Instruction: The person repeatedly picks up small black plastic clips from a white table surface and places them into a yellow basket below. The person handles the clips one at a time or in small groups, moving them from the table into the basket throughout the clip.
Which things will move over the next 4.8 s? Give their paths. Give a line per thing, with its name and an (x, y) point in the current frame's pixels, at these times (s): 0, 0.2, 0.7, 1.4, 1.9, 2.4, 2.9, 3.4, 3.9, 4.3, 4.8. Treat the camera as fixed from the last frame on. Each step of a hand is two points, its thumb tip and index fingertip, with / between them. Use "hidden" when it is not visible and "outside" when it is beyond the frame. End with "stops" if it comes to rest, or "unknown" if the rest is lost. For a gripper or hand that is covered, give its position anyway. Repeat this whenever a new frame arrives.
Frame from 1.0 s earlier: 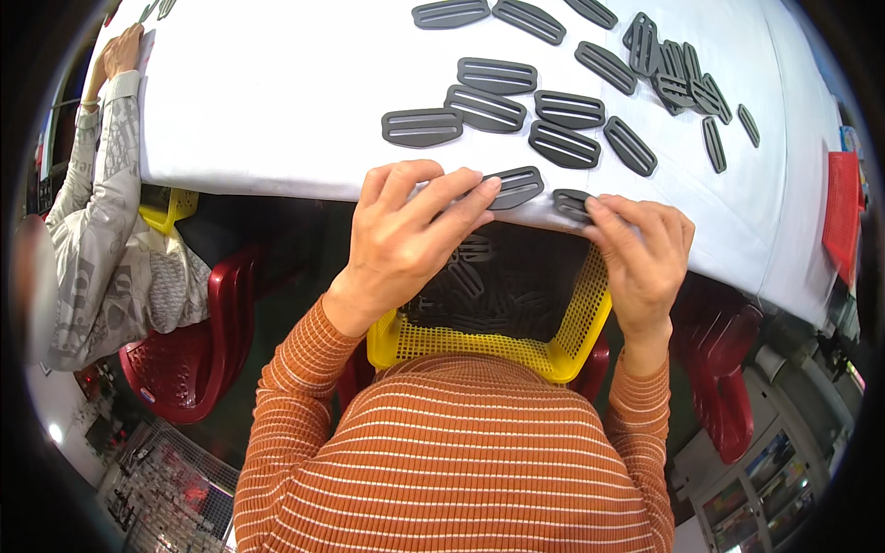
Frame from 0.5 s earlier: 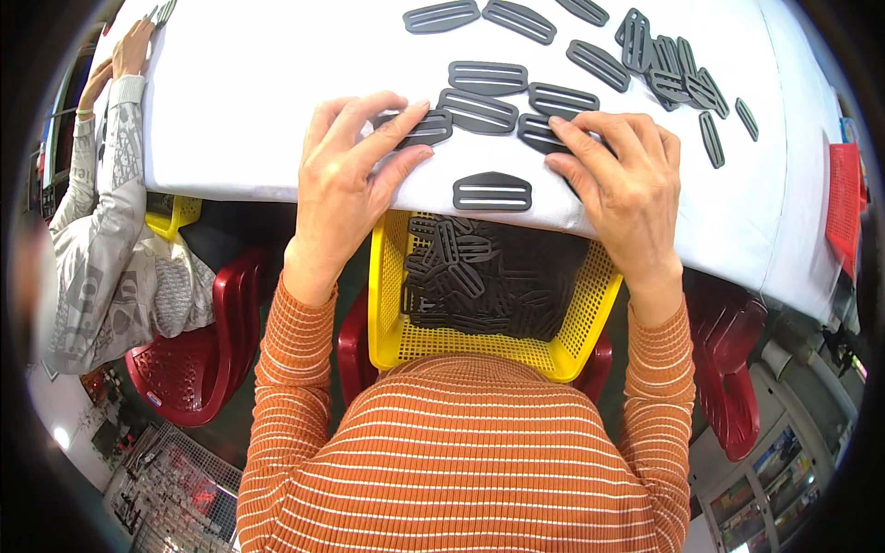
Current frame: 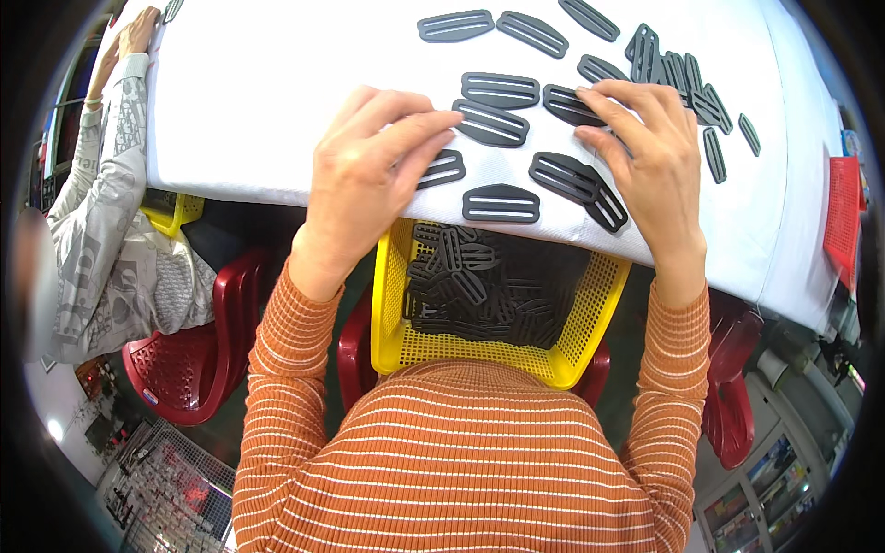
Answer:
black plastic clip: (489, 123) (497, 123) (501, 137) (492, 122) (492, 122) (492, 122) (492, 122) (492, 122) hidden hidden hidden
black plastic clip: (573, 105) (580, 98) (591, 120) (591, 120) (591, 120) (591, 120) (591, 120) (591, 120) hidden hidden hidden
black plastic clip: (455, 25) (455, 25) (455, 25) (473, 10) (461, 35) (456, 38) (456, 38) (456, 38) hidden hidden hidden
black plastic clip: (532, 33) (532, 33) (532, 33) (532, 33) (535, 12) (538, 41) (538, 41) (538, 41) hidden hidden hidden
black plastic clip: (590, 17) (590, 17) (590, 17) (590, 17) (590, 17) outside (573, 30) (573, 30) hidden hidden hidden
pile of black plastic clips: (675, 76) (675, 76) (675, 76) (675, 76) (675, 76) (675, 76) (675, 76) (675, 76) (675, 76) (675, 76) (575, 39)
left hand: (443, 141)/(446, 118) (475, 147)/(491, 112) (484, 120)/(499, 98) (458, 50)/(470, 22) (431, 27)/(441, 14) (394, 12)/outside (399, 18)/(410, 3) (468, 206)/(449, 39) (518, 224)/(542, 77) (510, 271)/(521, 185) (501, 143)/(537, 101)
right hand: (584, 129)/(586, 104) (594, 111)/(598, 94) (644, 173)/(654, 149) (628, 86)/(630, 74) (547, 31)/(553, 10) (601, 16)/(604, 1) (664, 89)/(662, 68) (590, 213)/(616, 126) (528, 207)/(540, 89) (607, 261)/(623, 196) (558, 68)/(568, 20)

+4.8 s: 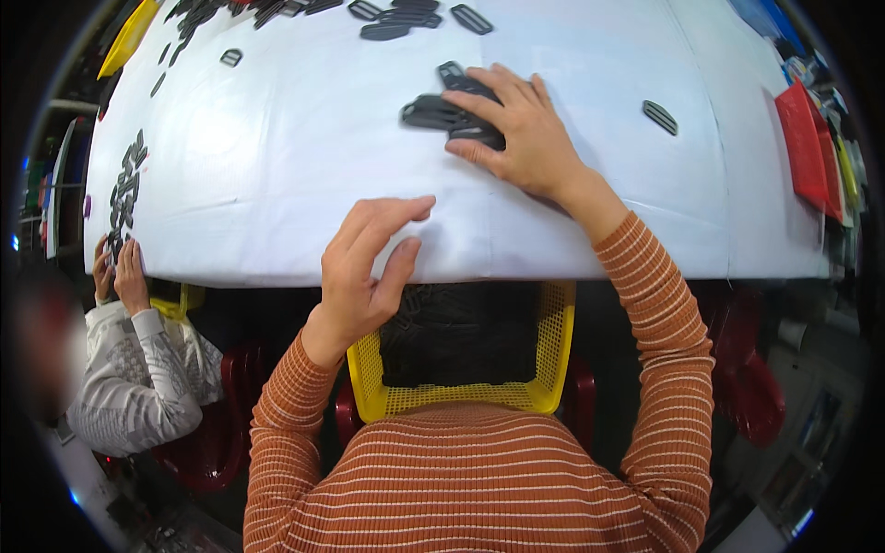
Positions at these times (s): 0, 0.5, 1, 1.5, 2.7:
pile of black plastic clips: (463, 113) (421, 132) (421, 132) (421, 132) hidden
black plastic clip: hidden (334, 204) (344, 203) (381, 231) (381, 231)
black plastic clip: hidden (411, 191) (450, 225) stops
black plastic clip: hidden (425, 139) (425, 139) (441, 143) (459, 186)
black plastic clip: hidden (494, 137) (494, 137) hidden (572, 150)
left hand: (404, 237)/(422, 196) (321, 202)/(324, 173) (350, 216)/(334, 190) (364, 163)/(357, 136) (404, 165)/(415, 132)
right hand: (456, 144)/(458, 93) (444, 206)/(435, 181) (458, 210)/(465, 203) (445, 170)/(455, 138) (552, 149)/(561, 134)

